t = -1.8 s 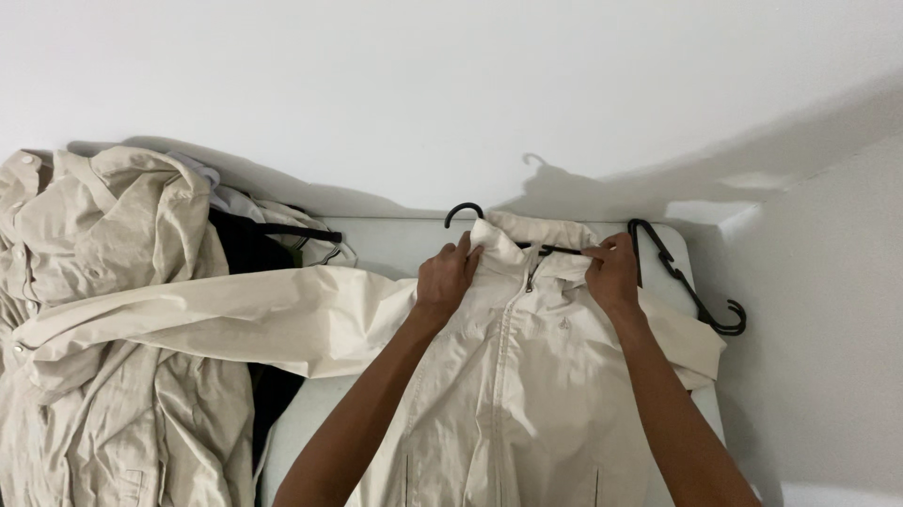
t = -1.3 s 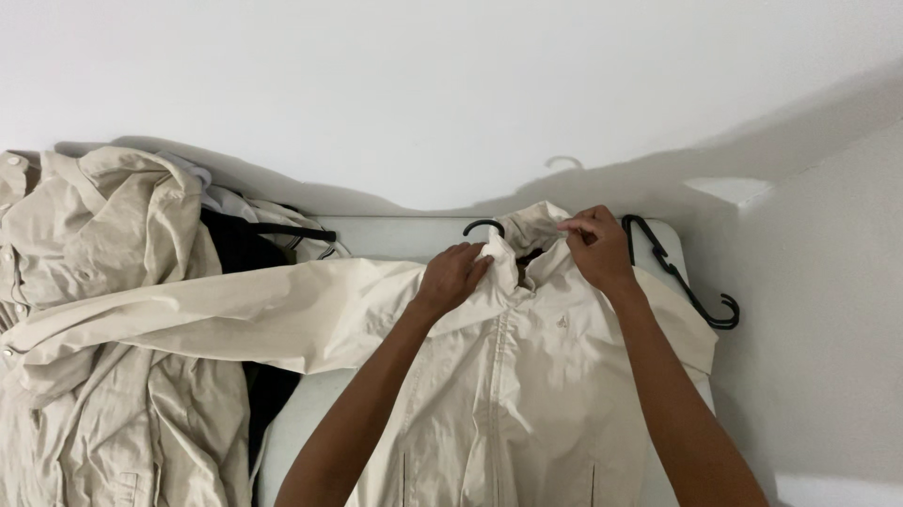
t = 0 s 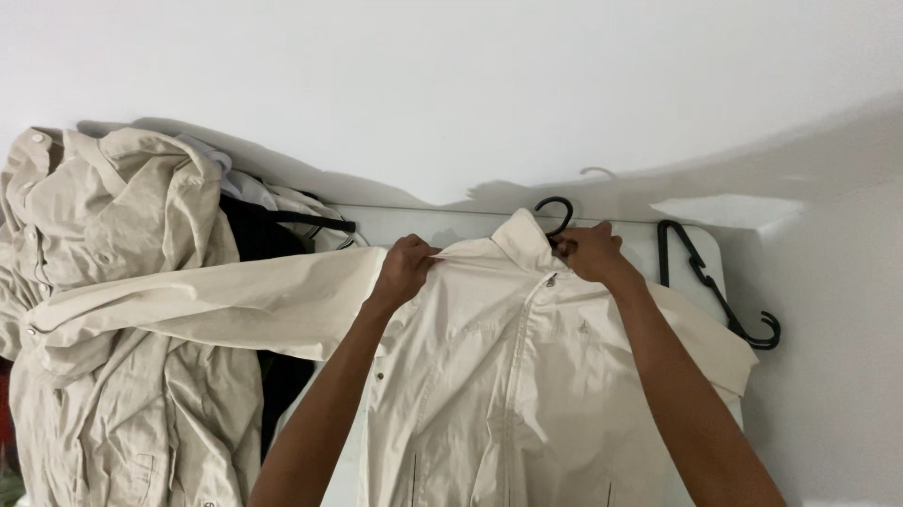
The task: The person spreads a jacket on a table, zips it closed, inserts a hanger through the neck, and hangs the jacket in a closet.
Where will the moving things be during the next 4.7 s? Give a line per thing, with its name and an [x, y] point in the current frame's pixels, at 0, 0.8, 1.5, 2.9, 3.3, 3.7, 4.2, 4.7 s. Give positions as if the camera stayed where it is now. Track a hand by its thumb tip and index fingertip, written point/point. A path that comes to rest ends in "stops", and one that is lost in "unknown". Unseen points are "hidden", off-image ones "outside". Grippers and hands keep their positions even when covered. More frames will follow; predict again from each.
cream zip-up jacket: [516, 377] [518, 378] [523, 372] [514, 387] [515, 372] [516, 347] [523, 336] [523, 345]
black plastic hanger: [555, 235] [543, 231] [544, 230] [551, 249] [554, 221] [556, 201] stops
left hand: [435, 260]/[439, 252] [476, 266]/[470, 240] [488, 259]/[492, 236] [483, 280]/[480, 255] [497, 239]/[493, 217] [493, 227]/[488, 201] [504, 230]/[485, 191] [530, 315]/[525, 286]
right hand: [564, 247]/[558, 243] [569, 247]/[544, 241] [606, 280]/[607, 275] [583, 269]/[589, 256] [568, 243]/[582, 212] [573, 216]/[580, 189] [576, 219]/[604, 196] [521, 263]/[528, 272]

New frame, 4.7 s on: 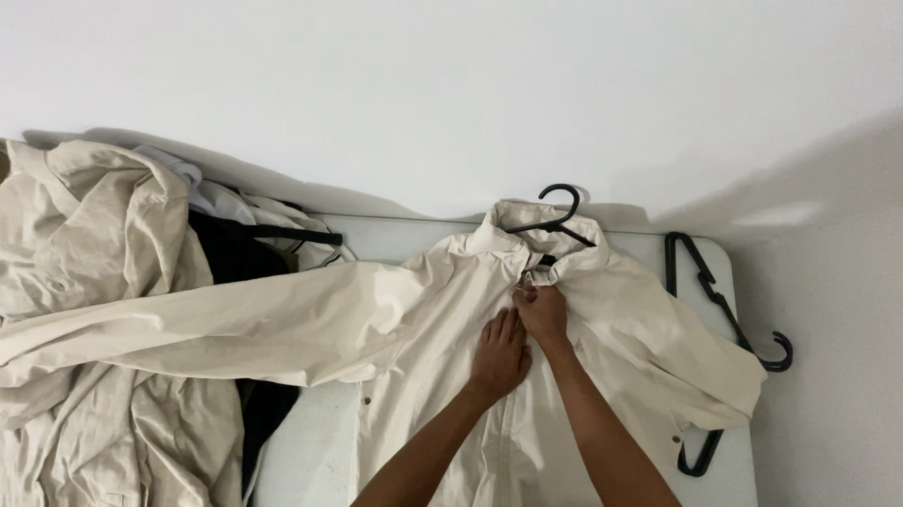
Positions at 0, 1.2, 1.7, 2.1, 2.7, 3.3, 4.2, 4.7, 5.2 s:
cream zip-up jacket: [519, 380] [522, 380] [518, 372] [520, 366] [522, 386] [517, 433] outside outside outside
black plastic hanger: [552, 227] [552, 227] [554, 224] [555, 223] [571, 212] [571, 255] [591, 290] [584, 330] [590, 364]
left hand: [528, 348]/[521, 316] [537, 355]/[520, 303] [463, 258]/[460, 226] [491, 249]/[491, 227] [495, 244]/[480, 224] [495, 288]/[504, 271] [469, 356]/[463, 329] [464, 406]/[441, 384] [456, 456]/[444, 429]
right hand: [517, 289]/[525, 298] [537, 259]/[532, 259] [564, 218]/[569, 207] [566, 219]/[565, 214] [585, 198]/[585, 194] [610, 278]/[611, 221] [648, 349]/[652, 325] [663, 420]/[678, 381] [689, 473]/[699, 419]

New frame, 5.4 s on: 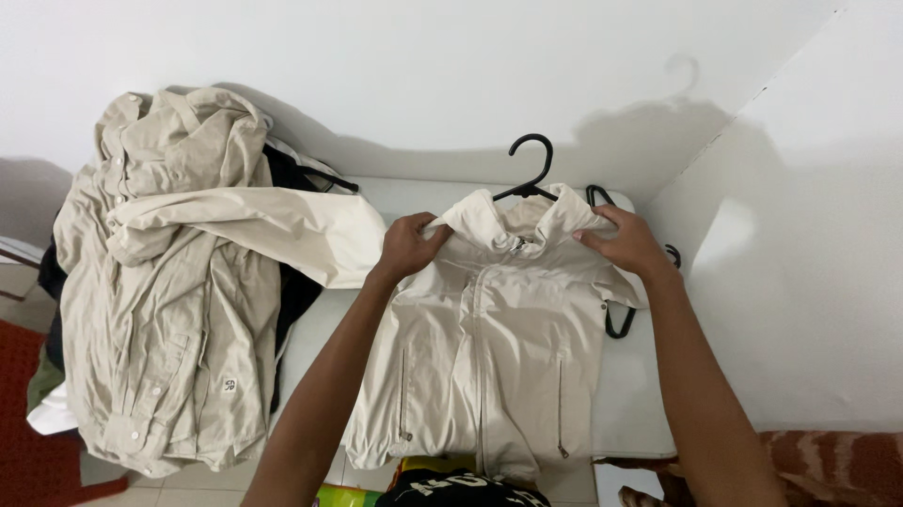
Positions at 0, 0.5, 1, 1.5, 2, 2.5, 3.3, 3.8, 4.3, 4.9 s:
cream zip-up jacket: [487, 327] [518, 378] [548, 436] [527, 484] outside outside outside outside outside outside
black plastic hanger: [526, 189] [558, 240] [594, 318] [589, 376] [635, 502] outside outside outside outside outside
left hand: [450, 229]/[440, 230] [472, 289]/[460, 282] [494, 365]/[481, 354] [465, 414]/[446, 390] outside/[470, 501] outside outside outside outside outside
right hand: [574, 237]/[596, 212] [628, 289]/[648, 271] [648, 372]/[651, 348] [642, 418]/[645, 399] outside outside outside outside outside outside

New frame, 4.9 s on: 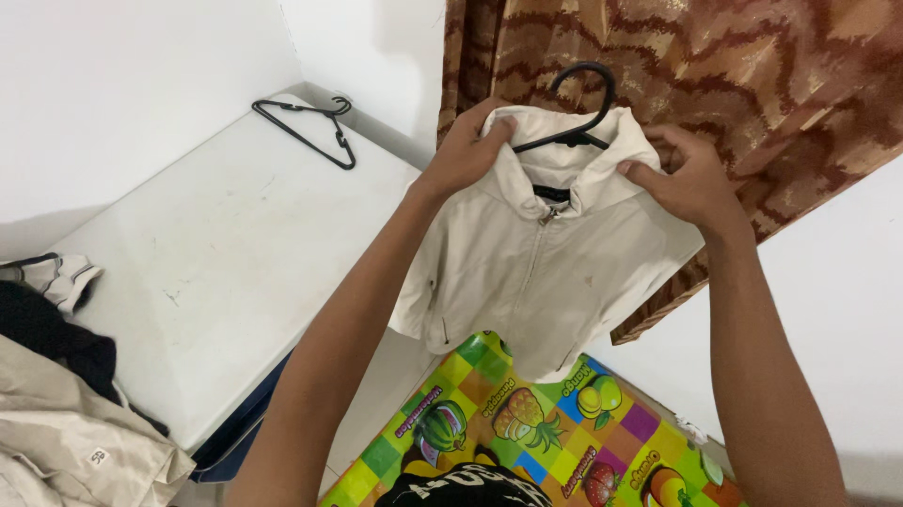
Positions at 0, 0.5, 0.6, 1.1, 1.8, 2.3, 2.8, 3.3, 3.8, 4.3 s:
cream zip-up jacket: [539, 251] [518, 259] [511, 259] [499, 267] [504, 247] [522, 241] [564, 230] [585, 237] [603, 244] [615, 265]
black plastic hanger: [573, 137] [552, 139] [554, 139] [554, 149] [533, 123] [563, 114] [655, 92] [686, 102] [678, 129] [704, 161]
left hand: [513, 125]/[519, 120] [520, 152]/[523, 126] [522, 151]/[524, 126] [509, 160]/[506, 138] [450, 158]/[427, 176] [424, 175]/[416, 178] [422, 210]/[415, 200] [455, 199]/[445, 174] [552, 158]/[552, 139] [583, 172]/[581, 153]
right hand: [624, 168]/[629, 144] [612, 194]/[612, 159] [618, 204]/[621, 167] [547, 162]/[551, 158] [584, 163]/[597, 157] [606, 150]/[632, 158] [702, 149]/[711, 158] [726, 156]/[746, 183] [718, 176]/[746, 198] [736, 221]/[763, 228]

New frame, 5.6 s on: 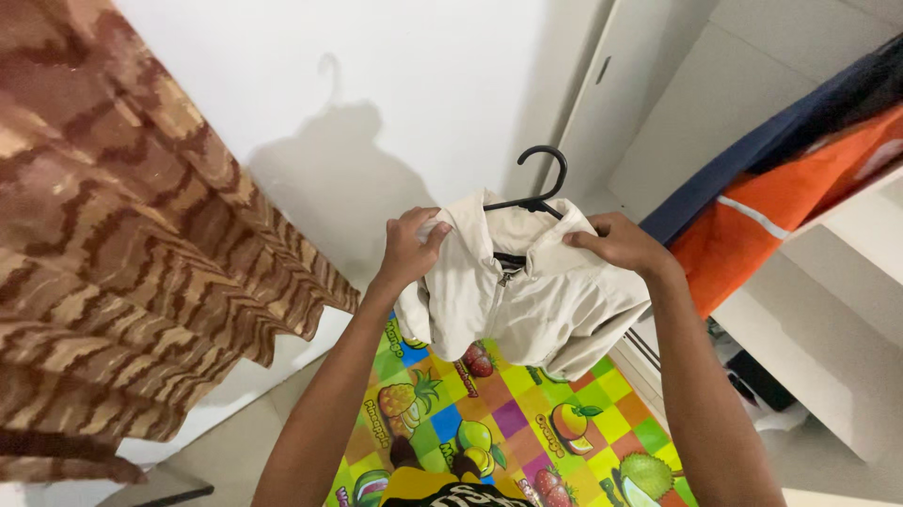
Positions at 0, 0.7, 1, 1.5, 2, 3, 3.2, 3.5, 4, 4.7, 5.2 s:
cream zip-up jacket: [511, 293] [542, 317] [587, 312] [591, 318] [593, 314] [627, 284] [650, 261] [653, 249] [650, 242] [701, 174] [721, 171]
black plastic hanger: [533, 203] [584, 208] [640, 220] [644, 229] [655, 237] [709, 175] [753, 149] [774, 122] [771, 133] outside outside
left hand: [447, 227]/[439, 213] [500, 217]/[496, 204] [549, 217]/[547, 202] [556, 226]/[553, 211] [567, 219]/[570, 204] [620, 211]/[630, 188] [677, 203]/[677, 164] [690, 197]/[690, 167] [688, 193]/[697, 183] [819, 98]/[828, 55] [826, 114]/[840, 70]
right hand: [567, 238]/[569, 241] [603, 250]/[606, 263] [657, 265]/[667, 286] [661, 269]/[669, 285] [666, 278]/[667, 287] [683, 217]/[682, 217] [713, 187]/[709, 189] [705, 179]/[727, 165] [708, 170]/[716, 163] [843, 50]/[845, 40] [858, 55]/[857, 48]

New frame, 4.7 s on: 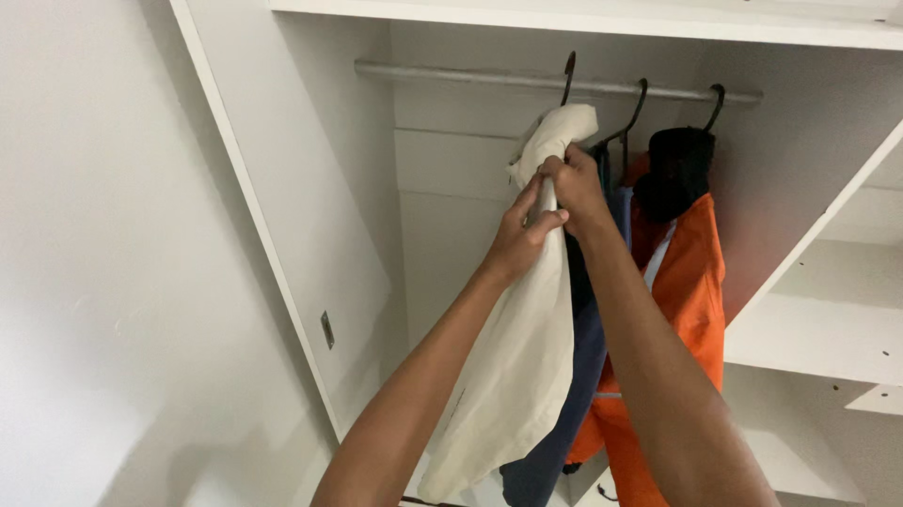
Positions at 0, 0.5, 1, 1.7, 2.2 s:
cream zip-up jacket: [519, 317] [530, 297] [533, 285] [512, 349] [507, 335]
black plastic hanger: [564, 99] [568, 91] [572, 80] [555, 158] [555, 158]
left hand: [565, 215]/[538, 172] [574, 217]/[553, 177] [565, 220]/[551, 176] [524, 364]/[511, 334] [515, 472]/[507, 441]
right hand: [546, 165]/[539, 156] [554, 160]/[547, 154] [554, 150]/[552, 145] [506, 313]/[524, 300] [498, 421]/[503, 416]

